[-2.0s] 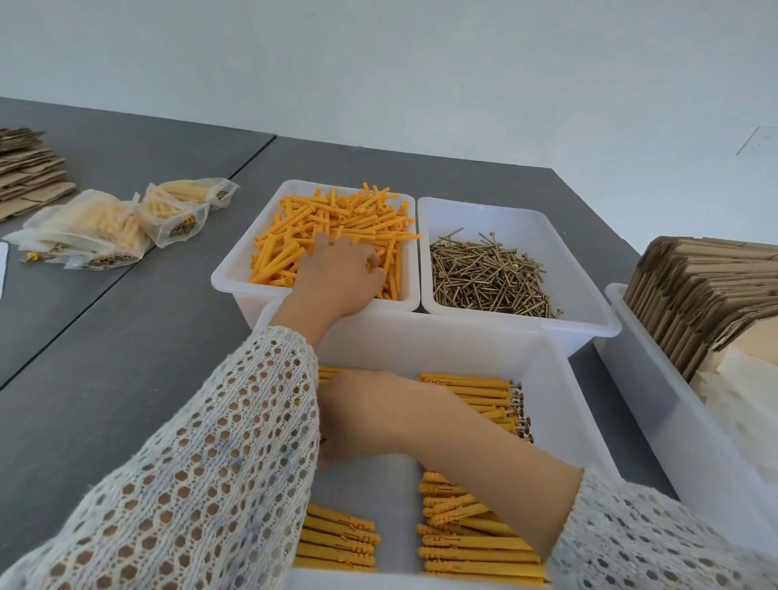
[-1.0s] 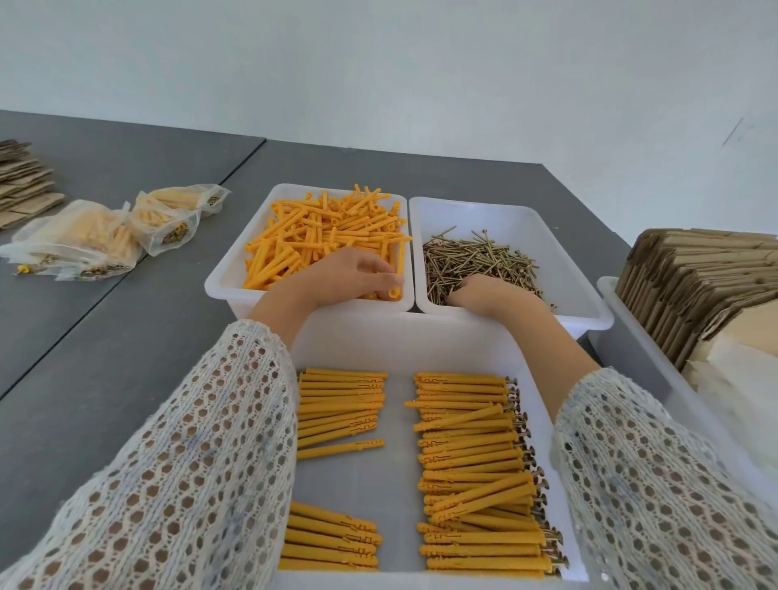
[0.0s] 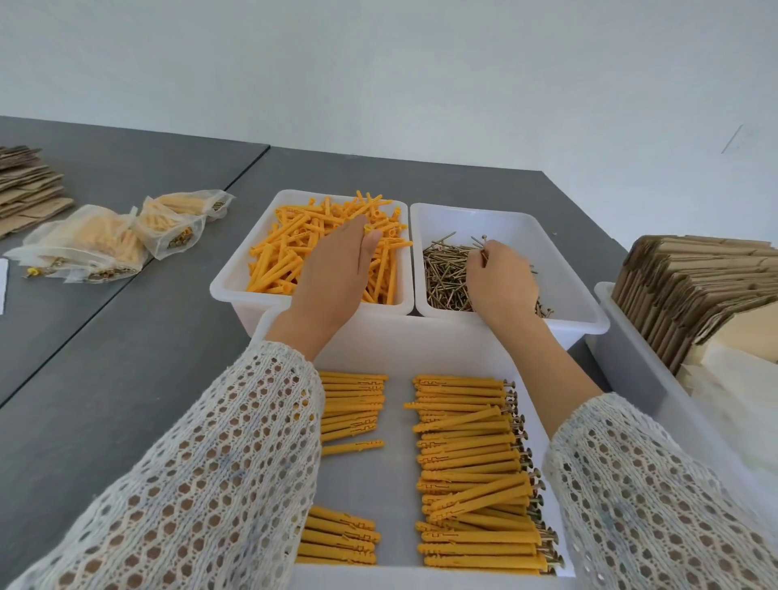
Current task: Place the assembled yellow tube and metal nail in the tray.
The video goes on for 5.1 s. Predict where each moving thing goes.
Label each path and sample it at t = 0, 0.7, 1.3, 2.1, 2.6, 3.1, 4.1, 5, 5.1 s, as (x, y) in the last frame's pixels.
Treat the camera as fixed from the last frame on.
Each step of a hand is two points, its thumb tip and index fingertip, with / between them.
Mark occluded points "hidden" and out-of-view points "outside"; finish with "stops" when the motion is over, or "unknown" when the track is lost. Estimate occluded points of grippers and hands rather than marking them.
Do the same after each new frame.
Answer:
yellow plastic tube: (377, 249) (407, 257) (404, 260) (378, 268) (362, 361) (344, 457) stops
metal nail: (481, 248) (457, 249) (434, 250) (392, 218) hidden hidden hidden hidden hidden
left hand: (376, 229)/(368, 223) (401, 259)/(395, 275) (402, 258)/(392, 275) (378, 213)/(404, 233) (359, 210)/(389, 227) (365, 212)/(389, 225) (369, 217)/(391, 230) (374, 225)/(391, 233) (375, 229)/(392, 234)
right hand: (482, 249)/(483, 273) (492, 231)/(476, 248) (465, 230)/(438, 245) (382, 256)/(372, 271) unknown

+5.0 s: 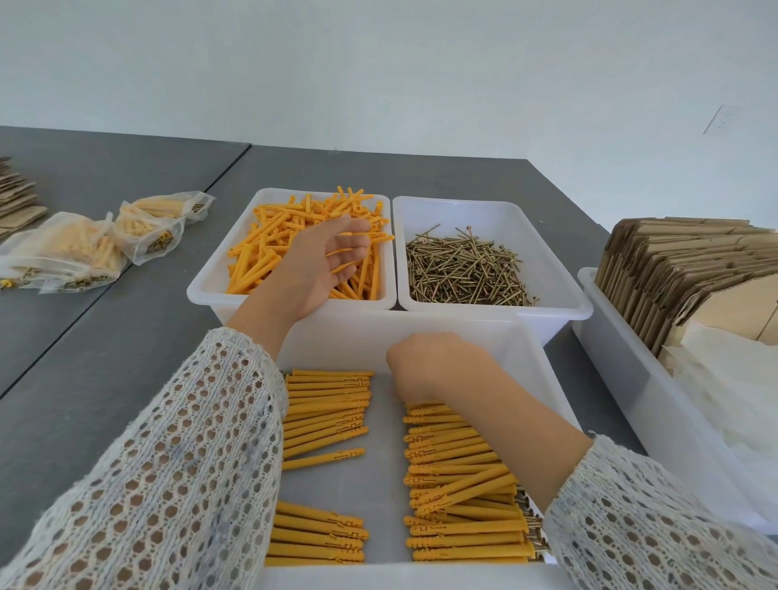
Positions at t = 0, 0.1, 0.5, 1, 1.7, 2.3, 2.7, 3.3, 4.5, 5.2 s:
yellow plastic tube: hidden hidden hidden hidden (372, 260) (383, 265) (388, 267) (389, 270) (363, 254) hidden
metal nail: hidden hidden hidden hidden hidden hidden (406, 261) hidden (374, 207) hidden
left hand: (351, 220)/(370, 227) (354, 224)/(371, 229) (353, 265)/(353, 268) (365, 287)/(354, 301) (368, 258)/(378, 252) (383, 256)/(382, 267) (387, 256)/(387, 268) (389, 259)/(390, 265) (364, 215)/(384, 230) (323, 209)/(348, 214)
right hand: (402, 376)/(399, 371) (402, 386)/(409, 382) (382, 273)/(390, 294) (451, 294)/(457, 295) (472, 282)/(471, 289) (433, 268)/(416, 249) (436, 274)/(426, 268) (429, 279)/(418, 272) (355, 251)/(361, 277) (298, 475)/(313, 464)

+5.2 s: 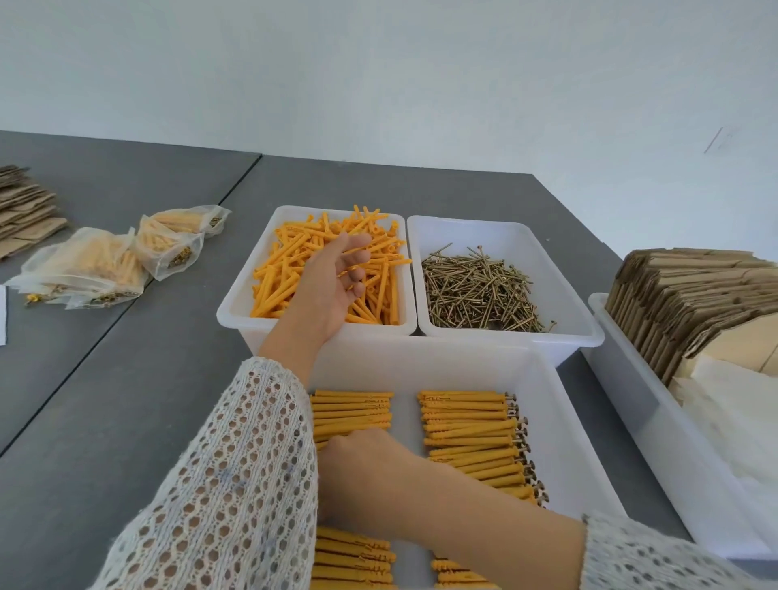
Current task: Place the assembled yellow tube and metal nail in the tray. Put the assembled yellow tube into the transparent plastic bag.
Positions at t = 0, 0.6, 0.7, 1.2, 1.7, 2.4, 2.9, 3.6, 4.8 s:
transparent plastic bag: hidden hidden hidden outside (617, 352) (428, 453) (427, 481) (423, 466) (414, 442)
left hand: (349, 236)/(372, 240) (366, 248)/(385, 252) (367, 252)/(388, 256) (491, 163)/(510, 178) (613, 371)/(641, 357) (379, 433)/(423, 458) (377, 457)/(405, 471) (448, 456)/(461, 336) (459, 426)/(470, 358)
right hand: (325, 496)/(343, 486) (687, 397)/(686, 350) (770, 426)/(767, 376) outside (581, 472)/(530, 395) (490, 410)/(489, 393) (482, 431)/(496, 445) (456, 398)/(433, 412) (570, 284)/(562, 307)

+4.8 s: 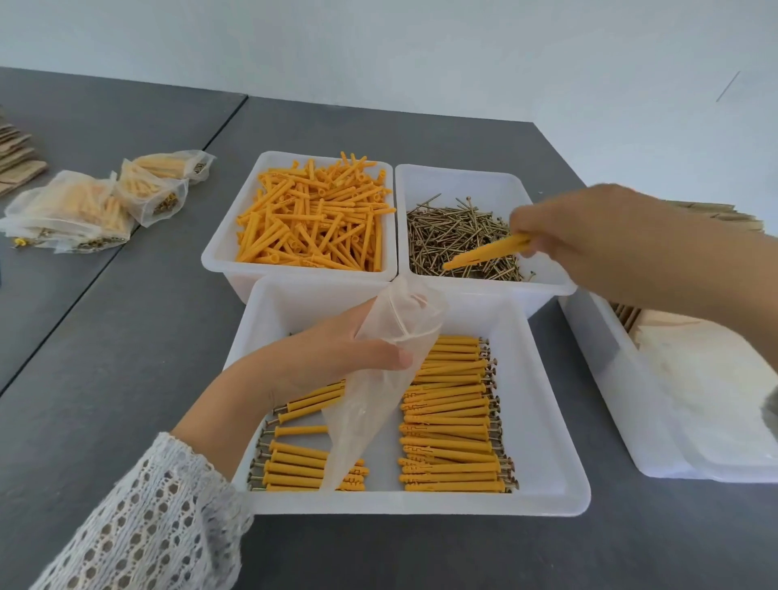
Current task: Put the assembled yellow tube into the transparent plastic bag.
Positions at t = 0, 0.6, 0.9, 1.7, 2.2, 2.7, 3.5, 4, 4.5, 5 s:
transparent plastic bag: (379, 371) (359, 368) (354, 372) (347, 368) (345, 367) (350, 370) stops
bunch of yellow tubes with nails: (490, 252) (353, 374) (348, 380) (340, 381) (337, 382) (333, 392) hidden hidden hidden hidden
bunch of yellow tubes with nails: hidden hidden hidden (442, 354) (439, 346) (376, 339) (327, 397) hidden hidden hidden
bunch of yellow tubes with nails: hidden hidden hidden hidden hidden hidden (436, 346) (400, 315) hidden hidden
left hand: (418, 356)/(437, 300) (394, 325)/(412, 317) (390, 316)/(403, 331) (387, 322)/(389, 335) (384, 324)/(383, 341) (394, 337)/(401, 336) (384, 329)/(390, 338) (394, 336)/(402, 337) stops
right hand: (538, 230)/(529, 253) (458, 326)/(443, 329) (450, 362)/(444, 349) (453, 345)/(455, 352) (461, 347)/(459, 349) (400, 306)/(371, 312) (453, 353)/(449, 353) (413, 304)/(400, 313) (455, 355)/(451, 346) (459, 347)/(459, 356)

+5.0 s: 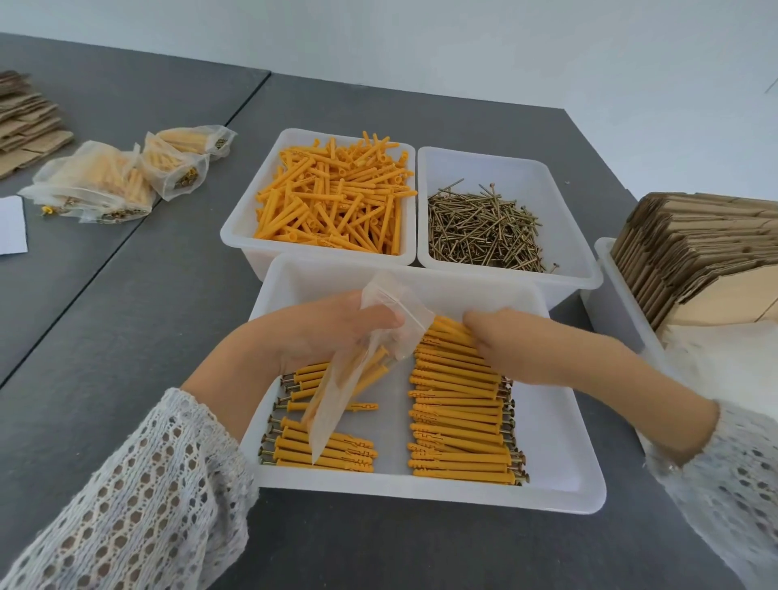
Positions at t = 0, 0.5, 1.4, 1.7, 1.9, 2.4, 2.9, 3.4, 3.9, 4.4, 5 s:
transparent plastic bag: (362, 355) (360, 359) (365, 362) (365, 363) (365, 365) (366, 362) (373, 354) (377, 314) (376, 350) (377, 359) (373, 357)
bunch of yellow tubes with nails: (453, 328) (416, 301) hidden hidden hidden hidden hidden hidden hidden hidden hidden
bunch of yellow tubes with nails: hidden hidden (443, 336) (444, 337) (444, 334) (419, 289) (381, 348) hidden hidden hidden hidden
pair of yellow tubes with nails: hidden hidden hidden hidden hidden hidden hidden hidden (447, 348) (461, 318) (475, 278)
left hand: (407, 317)/(418, 323) (416, 322)/(433, 313) (400, 307)/(422, 332) (401, 305)/(424, 339) (397, 302)/(425, 340) (397, 299)/(428, 337) (405, 303)/(427, 327) (375, 256)/(402, 259) (399, 290)/(423, 308) (407, 303)/(430, 316) (409, 300)/(428, 310)
right hand: (475, 336)/(474, 345) (432, 284)/(421, 301) (461, 348)/(462, 338) (467, 347)/(465, 350) (471, 339)/(465, 344) (473, 303)/(440, 287) (438, 315)/(407, 307) (443, 343)/(459, 330) (470, 362)/(476, 375) (488, 323)/(479, 321) (512, 270)/(497, 297)

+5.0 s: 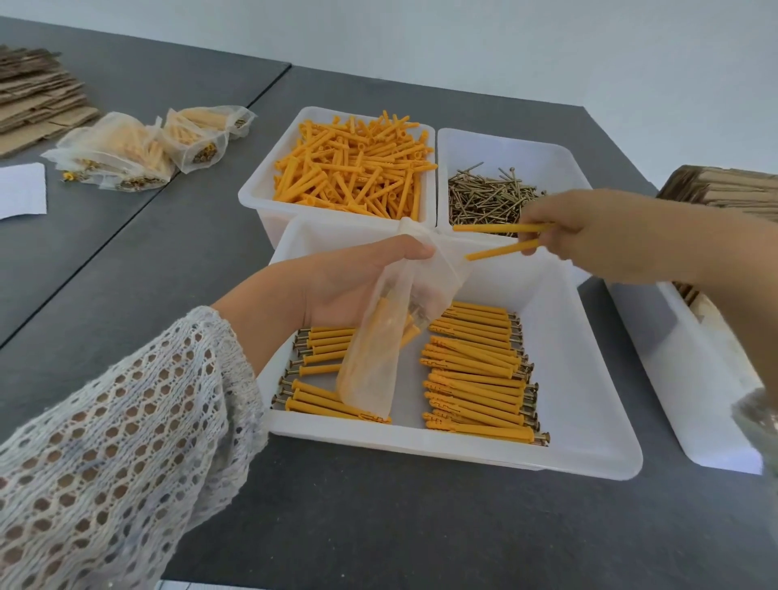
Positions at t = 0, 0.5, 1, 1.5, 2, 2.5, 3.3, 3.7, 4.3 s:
transparent plastic bag: (391, 316) (393, 330) (386, 306) (378, 307) (376, 312) (375, 318) (379, 325) stops
pair of yellow tubes with nails: (501, 238) (399, 301) hidden hidden hidden hidden hidden hidden hidden
pair of yellow tubes with nails: hidden hidden hidden (465, 343) (472, 323) (493, 255) (405, 313) stops
left hand: (433, 254)/(449, 272) (442, 268)/(461, 281) (427, 238)/(431, 256) (417, 242)/(430, 262) (415, 247)/(432, 269) (419, 252)/(436, 272) (421, 265)/(448, 277) stops
right hand: (540, 231)/(524, 257) (441, 270)/(421, 280) (446, 360)/(467, 319) (470, 363)/(484, 354) (476, 341)/(491, 342) (512, 253)/(518, 269) (493, 282)/(476, 289) (472, 364)/(481, 348) (480, 365)/(487, 371)

